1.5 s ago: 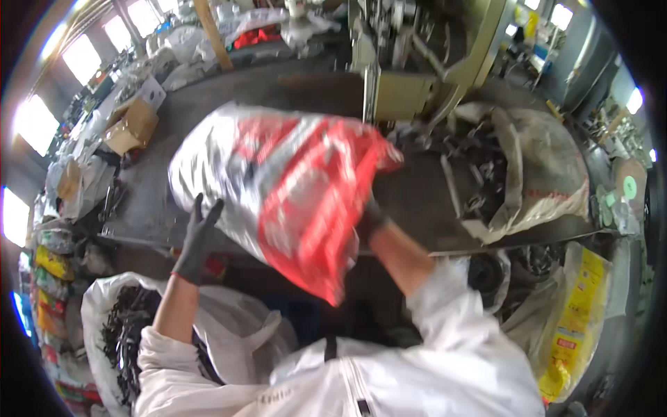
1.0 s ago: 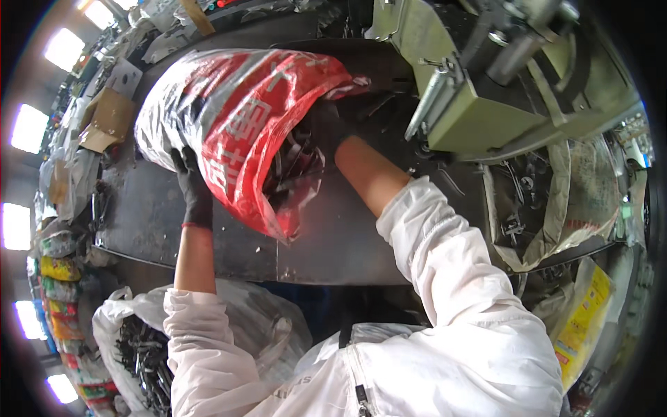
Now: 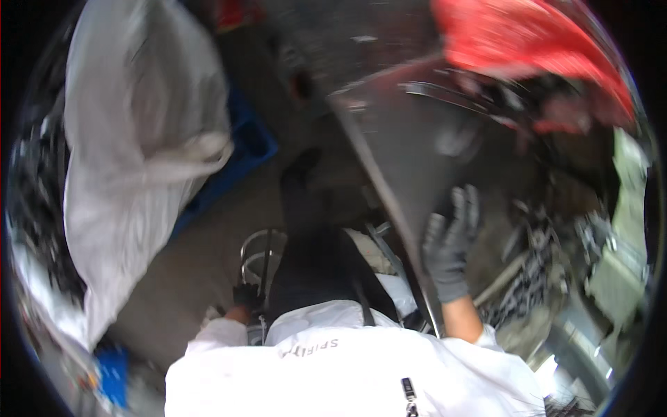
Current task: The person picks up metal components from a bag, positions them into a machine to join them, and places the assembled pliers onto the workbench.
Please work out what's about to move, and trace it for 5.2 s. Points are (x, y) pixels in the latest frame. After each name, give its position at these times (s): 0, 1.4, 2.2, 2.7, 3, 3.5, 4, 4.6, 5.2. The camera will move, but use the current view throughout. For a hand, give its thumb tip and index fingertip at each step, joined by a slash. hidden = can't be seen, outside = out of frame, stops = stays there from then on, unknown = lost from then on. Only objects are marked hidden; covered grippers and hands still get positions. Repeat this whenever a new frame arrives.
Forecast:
red and white plastic bag of handles: (537, 63) (537, 63) (537, 63) (537, 63) (537, 63) (537, 63) (537, 63) (519, 6) (518, 4)
beige woven sack of plier bodies: (510, 330) (510, 330) (510, 330) (502, 317) (496, 308) (498, 305) (534, 326) stops
left hand: (262, 296)/(253, 286) (209, 205)/(210, 194) (317, 114)/(328, 105) (309, 128)/(321, 117) (252, 137)/(256, 126) (384, 152)/(393, 146) (531, 86)/(575, 78) unknown
right hand: (437, 215)/(459, 191) (420, 218)/(437, 191) (517, 277)/(536, 275) (491, 338)/(495, 339) (491, 332)/(495, 332) (493, 329)/(496, 330) (526, 276)/(545, 274) (516, 276)/(531, 280) (523, 287)/(531, 286)

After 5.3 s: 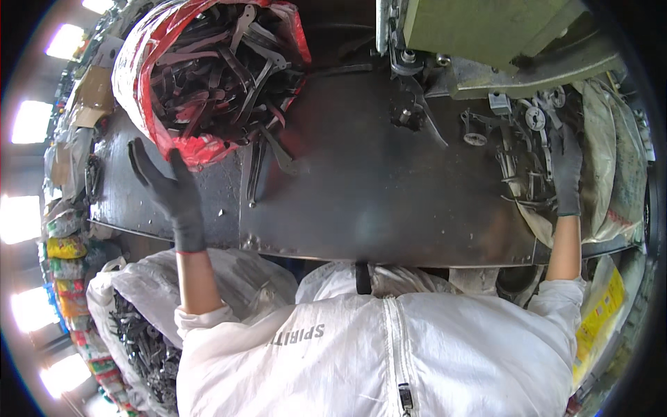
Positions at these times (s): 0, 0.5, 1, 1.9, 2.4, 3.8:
metal punch plier body: hidden (478, 139) (426, 134) (433, 110) (421, 108) (415, 116)
curved metal plier handle: hidden (310, 152) (365, 144) (422, 133) (420, 128) (427, 166)
curved metal plier handle: hidden hidden (274, 174) (274, 174) (274, 174) (354, 153)
left hand: (172, 148)/(151, 135) (297, 148)/(310, 130) (349, 139)/(356, 139) (400, 112)/(405, 124) (399, 107)/(407, 118) (335, 161)/(331, 136)
right hand: (558, 135)/(564, 122) (486, 164)/(484, 146) (432, 173)/(442, 157) (439, 120)/(431, 112) (435, 123)/(427, 112) (430, 135)/(425, 124)

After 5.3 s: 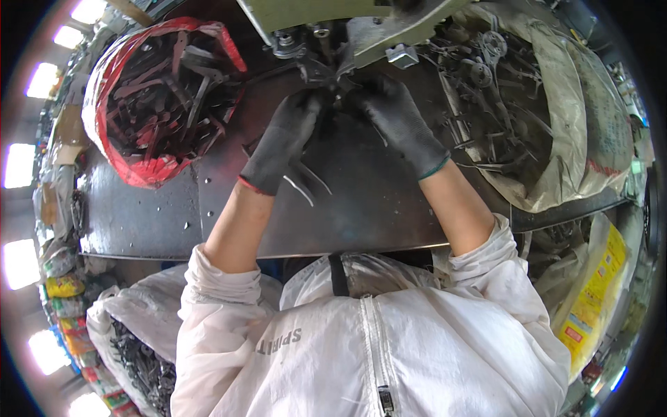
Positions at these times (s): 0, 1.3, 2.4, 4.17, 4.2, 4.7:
metal punch plier body: (342, 83) (340, 92) (248, 149) stops
metal punch plier body: hidden hidden (338, 73) (340, 94) (344, 92) (365, 84)
curved metal plier handle: (320, 106) (332, 133) hidden (270, 173) stops
curved metal plier handle: hidden (217, 101) (329, 107) (332, 135) (334, 135) (308, 166)
curved metal plier handle: hidden hidden hidden (197, 118) (193, 120) (324, 118)
left hand: (324, 94)/(332, 95) (227, 102)/(228, 81) (323, 101)/(330, 99) (189, 150)/(201, 129) (189, 153)/(201, 129) (313, 117)/(335, 126)
right hand: (356, 94)/(351, 84) (353, 113)/(351, 111) (364, 101)/(360, 87) (360, 118)/(358, 107) (361, 117)/(360, 107) (354, 118)/(354, 111)

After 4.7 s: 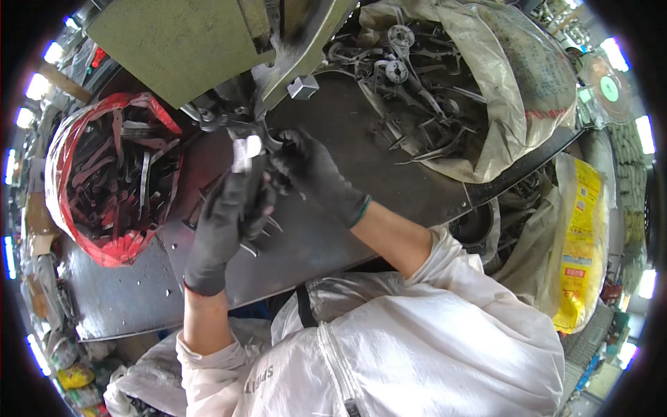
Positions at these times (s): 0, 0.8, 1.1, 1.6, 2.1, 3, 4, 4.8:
metal punch plier body: (263, 136) (220, 251) stops
metal punch plier body: hidden (403, 43) (318, 92) (260, 124) (259, 128) (269, 131) (247, 217) (247, 217)
metal punch plier body: hidden hidden hidden hidden hidden hidden (427, 111) (248, 133)
curved metal plier handle: (248, 215) (228, 274) stops
curved metal plier handle: (248, 169) (238, 182) (233, 169) (242, 154) (238, 170) (277, 176) hidden (238, 231)
curved metal plier handle: hidden hidden hidden hidden hidden hidden (233, 182) (244, 159)
left hand: (236, 173)/(261, 171) (240, 174)/(252, 174) (242, 159)/(253, 160) (247, 143)/(251, 139) (244, 159)/(247, 152) (159, 169)/(157, 156) (249, 186)/(246, 181) (243, 143)/(250, 143)
right hand: (280, 155)/(279, 148) (418, 55)/(421, 44) (333, 92)/(324, 83) (273, 139)/(267, 126) (277, 145)/(275, 135) (285, 152)/(279, 141) (441, 72)/(441, 72) (273, 140)/(270, 127)

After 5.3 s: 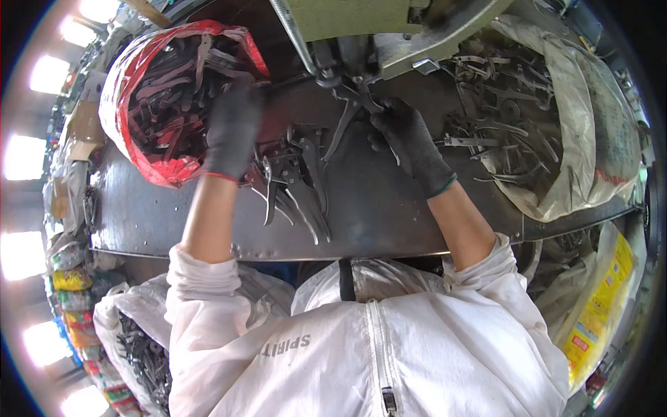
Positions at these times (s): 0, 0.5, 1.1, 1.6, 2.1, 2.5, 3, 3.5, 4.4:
metal punch plier body: (362, 99) (359, 106) (335, 168) (335, 168) (335, 168) (335, 168) (335, 168) hidden hidden
metal punch plier body: (469, 141) (469, 141) (451, 142) (382, 100) (344, 96) (353, 95) (356, 100) (337, 169) (337, 169)
curved metal plier handle: (340, 130) (362, 146) (330, 167) (298, 189) (298, 189) (298, 189) (298, 189) hidden hidden
curved metal plier handle: hidden (216, 123) (325, 150) (334, 116) (327, 120) (333, 131) (347, 144) hidden hidden
curved metal plier handle: hidden hidden hidden hidden hidden hidden (238, 119) (352, 129) (337, 113)
left hand: (256, 100)/(247, 97) (222, 100)/(230, 106) (342, 152)/(338, 140) (333, 108)/(340, 109) (331, 114)/(340, 113) (236, 94)/(231, 90) (239, 105)/(249, 96) (345, 135)/(344, 131) (336, 102)/(343, 103)
right hand: (371, 116)/(369, 106) (373, 126)/(368, 121) (474, 142)/(469, 119) (383, 98)/(375, 93) (364, 115)/(363, 100) (366, 113)/(364, 105) (368, 123)/(366, 120) (432, 128)/(423, 112) (361, 107)/(358, 99)

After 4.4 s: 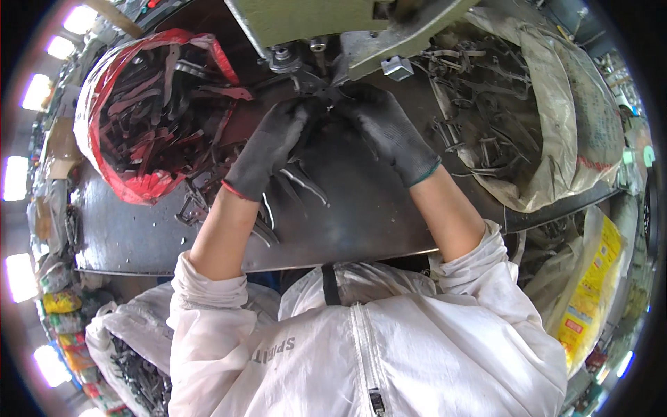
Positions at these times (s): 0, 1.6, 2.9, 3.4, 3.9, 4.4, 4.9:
metal punch plier body: (333, 91) (302, 189) stops
metal punch plier body: hidden hidden (324, 89) (325, 92) (324, 100) (335, 105) (301, 106)
curved metal plier handle: hidden (319, 133) (311, 114) (310, 119) (305, 138) (341, 145) hidden
curved metal plier handle: hidden hidden hidden hidden hidden (254, 107) (339, 129)
left hand: (311, 106)/(318, 107) (324, 155)/(322, 143) (313, 118)/(318, 114) (311, 117)/(320, 113) (253, 102)/(258, 92) (262, 96)/(262, 84) (343, 159)/(334, 150)
right hand: (336, 110)/(334, 102) (407, 124)/(395, 112) (336, 104)/(332, 97) (336, 100)/(334, 98) (331, 108)/(337, 108) (346, 116)/(349, 116) (336, 124)/(340, 116)

